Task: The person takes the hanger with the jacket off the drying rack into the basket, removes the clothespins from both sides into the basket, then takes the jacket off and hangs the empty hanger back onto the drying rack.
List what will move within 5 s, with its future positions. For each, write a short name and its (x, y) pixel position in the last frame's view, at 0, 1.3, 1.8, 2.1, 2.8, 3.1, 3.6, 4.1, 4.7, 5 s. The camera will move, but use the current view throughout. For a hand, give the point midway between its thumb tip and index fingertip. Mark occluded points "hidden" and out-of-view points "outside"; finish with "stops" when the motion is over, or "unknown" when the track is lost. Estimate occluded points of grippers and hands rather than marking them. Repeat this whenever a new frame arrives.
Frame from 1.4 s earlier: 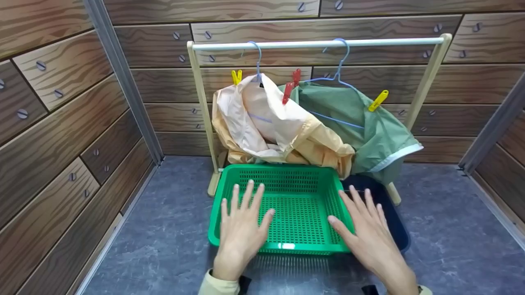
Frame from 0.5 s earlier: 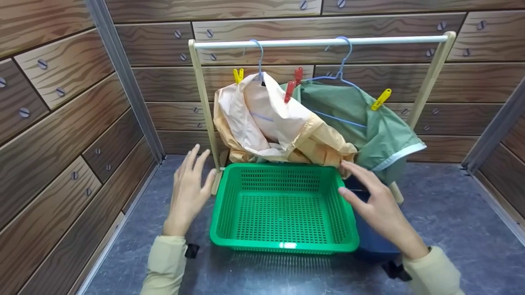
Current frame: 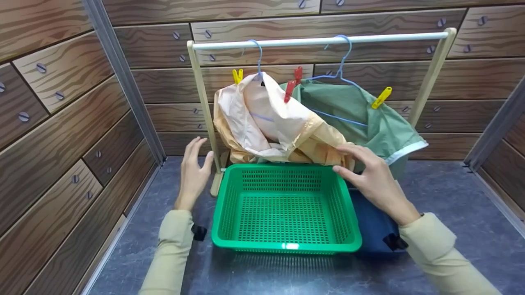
peach and white jacket: (281, 127) (281, 127) (281, 127) (281, 127) (281, 127) (279, 127) (279, 127) (282, 118) (291, 121) (298, 125)
blue wire hanger: (261, 79) (261, 79) (261, 79) (261, 79) (261, 79) (259, 79) (260, 78) (273, 63) (288, 63) (300, 71)
red clothespin: (290, 91) (290, 91) (290, 91) (290, 91) (290, 91) (290, 91) (291, 88) (304, 74) (328, 73) (343, 81)
yellow clothespin: (238, 76) (238, 76) (238, 76) (238, 76) (238, 76) (238, 76) (237, 77) (247, 62) (253, 71) (261, 80)
left hand: (219, 149) (217, 127) (217, 123) (216, 124) stops
right hand: (341, 162) (343, 157) (345, 158) (347, 150) (321, 126) (312, 121) (314, 112) (328, 99) (355, 96) (369, 105)

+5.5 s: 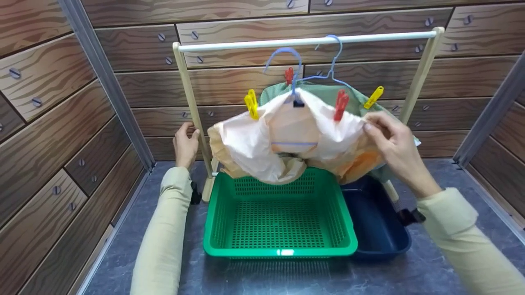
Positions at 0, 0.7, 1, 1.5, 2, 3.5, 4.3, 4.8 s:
peach and white jacket: (294, 139) (293, 153) (293, 151) (291, 159) (282, 177) (286, 183) stops
blue wire hanger: (294, 93) (296, 113) (298, 110) (290, 119) (277, 147) (284, 169) (280, 166) (277, 165)
red clothespin: (340, 106) (340, 124) (340, 122) (332, 131) (321, 160) (330, 184) (338, 184) (366, 184)
yellow clothespin: (252, 104) (256, 122) (257, 117) (249, 129) (237, 155) (242, 177) (238, 173) (237, 172)
left hand: (207, 132) (204, 130) (219, 117) (242, 150) (232, 174) (237, 191) (232, 190) (231, 189)
right hand: (367, 128) (365, 146) (364, 146) (358, 153) (347, 180) (333, 183) (350, 185) (376, 184)

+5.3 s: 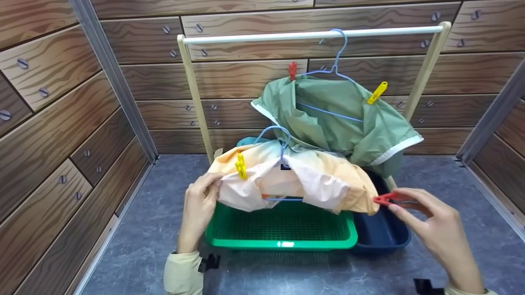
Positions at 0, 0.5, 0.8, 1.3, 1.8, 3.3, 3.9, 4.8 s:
red clothespin: (387, 199) (391, 209) (372, 222) stops
yellow clothespin: (241, 166) (243, 167) (244, 167) (244, 166) (245, 166) (254, 173) (360, 198) (393, 207)
right hand: (395, 202) (395, 207) (396, 199) (352, 202) (268, 176) (265, 177) (371, 201) (397, 207)

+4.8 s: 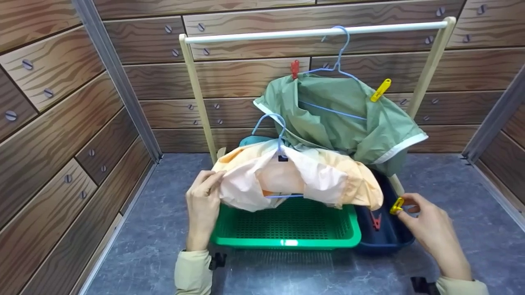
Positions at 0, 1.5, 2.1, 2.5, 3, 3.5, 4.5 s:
blue wire hanger: (280, 150) (285, 151) (285, 153) (285, 154) (273, 155) (266, 153) (266, 149)
yellow clothespin: (397, 206) (397, 223) stops
right hand: (401, 206) (338, 177) (348, 176) (360, 176) (362, 178) (363, 185) (357, 182)

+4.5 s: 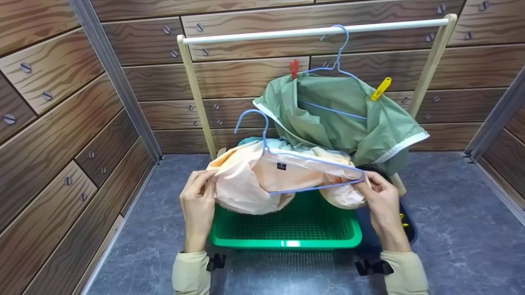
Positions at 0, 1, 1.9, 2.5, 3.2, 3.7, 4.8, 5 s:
blue wire hanger: (266, 149) (273, 152) (282, 162) (278, 163) (286, 162) (297, 164) (318, 154) (328, 142)
left hand: (228, 177) (233, 178) (239, 179) (265, 184) (235, 185) (230, 186) (223, 186) (238, 185)
right hand: (358, 182) (321, 207) (358, 191) (357, 193) (364, 194) (374, 191) (391, 187) (396, 185)

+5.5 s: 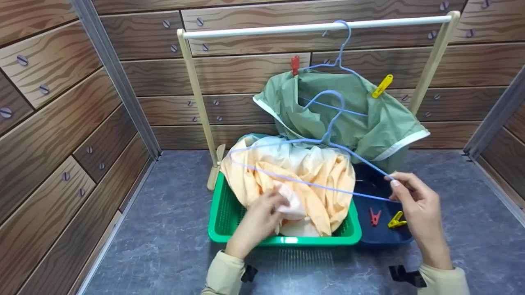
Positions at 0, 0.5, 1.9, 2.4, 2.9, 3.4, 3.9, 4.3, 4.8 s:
blue wire hanger: (325, 141) (320, 144) (307, 146) (303, 148) (302, 149) (308, 116) (291, 66) (269, 50) (258, 68)
left hand: (292, 210) (287, 222) (214, 129) (212, 119) stops
right hand: (394, 183) (391, 182) (380, 182) (375, 184) (374, 183) (376, 158) (356, 106) (333, 82) (322, 101)

